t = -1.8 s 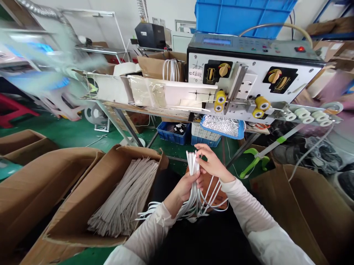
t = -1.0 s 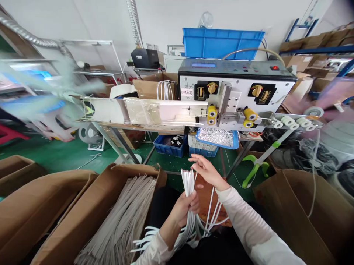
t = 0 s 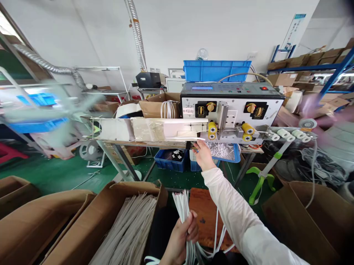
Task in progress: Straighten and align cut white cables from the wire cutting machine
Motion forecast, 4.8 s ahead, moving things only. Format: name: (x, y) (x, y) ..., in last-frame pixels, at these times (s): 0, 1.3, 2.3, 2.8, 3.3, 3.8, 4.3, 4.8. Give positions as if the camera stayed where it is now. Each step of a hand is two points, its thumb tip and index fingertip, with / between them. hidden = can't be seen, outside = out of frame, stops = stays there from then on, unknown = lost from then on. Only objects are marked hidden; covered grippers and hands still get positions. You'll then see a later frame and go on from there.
large bundle of white cables: (186, 228) (192, 225) (209, 154) (221, 149) (189, 163) (166, 191) (158, 206) outside
small bunch of cut white cables: (183, 138) (203, 220) hidden hidden hidden hidden hidden hidden
left hand: (190, 214)/(195, 217) (197, 203)/(200, 202) unknown
right hand: (198, 140)/(198, 140) (193, 197)/(193, 203) (196, 203)/(195, 188) (211, 196)/(209, 195) (217, 197)/(217, 196) (223, 200)/(220, 197) (223, 200)/(219, 200) (230, 222)/(233, 227)

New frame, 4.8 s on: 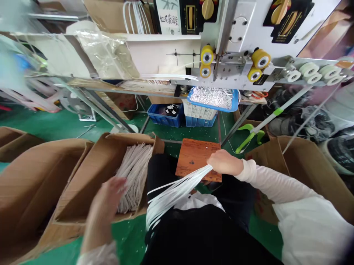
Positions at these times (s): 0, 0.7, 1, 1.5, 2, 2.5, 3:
large bundle of white cables: (177, 191) (188, 182) (188, 183) (182, 181) (170, 177) (167, 178) (176, 174)
small bunch of cut white cables: (171, 77) (171, 77) (171, 77) (171, 77) (165, 71) (161, 71) (181, 168)
right hand: (214, 165)/(215, 168) (202, 156)/(193, 136) (196, 156)/(191, 141) (189, 129)/(186, 118) (182, 75)/(184, 76) (186, 77)/(178, 78) (176, 149)/(178, 156)

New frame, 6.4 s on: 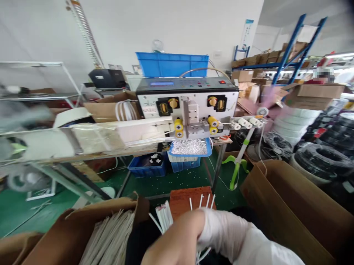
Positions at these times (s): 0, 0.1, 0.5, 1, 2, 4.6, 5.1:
large bundle of white cables: hidden (169, 243) (159, 246) (156, 251) (165, 249) (183, 223) (172, 229)
small bunch of cut white cables: (152, 140) (152, 140) (152, 140) (149, 140) (174, 230) hidden hidden

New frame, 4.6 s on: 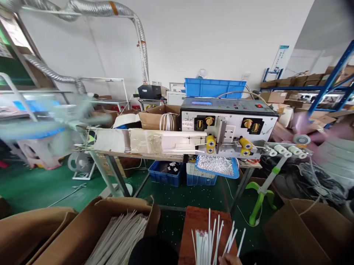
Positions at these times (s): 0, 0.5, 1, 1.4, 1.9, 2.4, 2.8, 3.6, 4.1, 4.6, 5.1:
large bundle of white cables: (204, 249) (193, 252) (180, 255) outside outside outside outside outside outside outside outside
small bunch of cut white cables: (183, 151) (183, 151) (183, 151) (183, 151) (183, 151) (182, 151) (180, 151) (174, 203) (197, 254) hidden hidden

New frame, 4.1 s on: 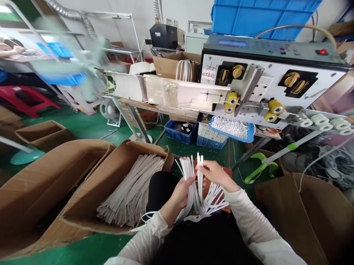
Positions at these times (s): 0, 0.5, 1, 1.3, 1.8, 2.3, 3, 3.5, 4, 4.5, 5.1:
large bundle of white cables: (190, 191) (193, 192) (195, 196) (196, 194) (197, 193) (189, 192) (194, 191) (198, 188) (220, 139) (231, 126) (233, 130)
small bunch of cut white cables: hidden hidden (196, 108) (196, 108) (196, 108) (198, 109) (200, 183) hidden hidden hidden hidden
left hand: (198, 175)/(199, 175) (200, 178)/(203, 181) (202, 184)/(202, 181) (202, 186)/(203, 183) (203, 187)/(205, 186) (195, 182)/(197, 180) (201, 179)/(203, 178) (212, 173)/(211, 170) (240, 109)/(247, 109) (256, 84)/(262, 81) (251, 92)/(257, 90)
right hand: (197, 167)/(198, 173) (196, 167)/(198, 171) (198, 167)/(198, 151) (198, 170)/(195, 161) (212, 140)/(210, 135) (220, 112)/(216, 111) (199, 163)/(195, 164) (215, 158)/(212, 144) (219, 160)/(217, 131) (208, 153)/(209, 140) (210, 173)/(208, 171)

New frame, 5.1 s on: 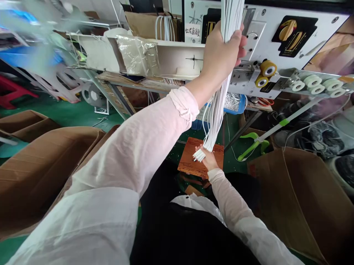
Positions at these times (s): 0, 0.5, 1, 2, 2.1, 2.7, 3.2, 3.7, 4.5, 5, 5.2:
large bundle of white cables: (220, 96) (197, 90) (155, 127) (175, 173) (173, 173) (184, 150) (199, 99) (209, 96) (155, 110) (144, 127) (145, 129)
left hand: (236, 32)/(243, 29) (208, 62)/(208, 58) (156, 101)/(152, 104) unknown
right hand: (200, 147)/(200, 146) (206, 145)/(206, 145) (207, 147)/(207, 143) (216, 152)/(215, 156) (215, 152)/(214, 155) (208, 127)/(212, 101) (173, 141)/(174, 140) (196, 146)/(196, 147) (207, 146)/(206, 145) (206, 149)/(205, 147) (206, 149)/(205, 149)

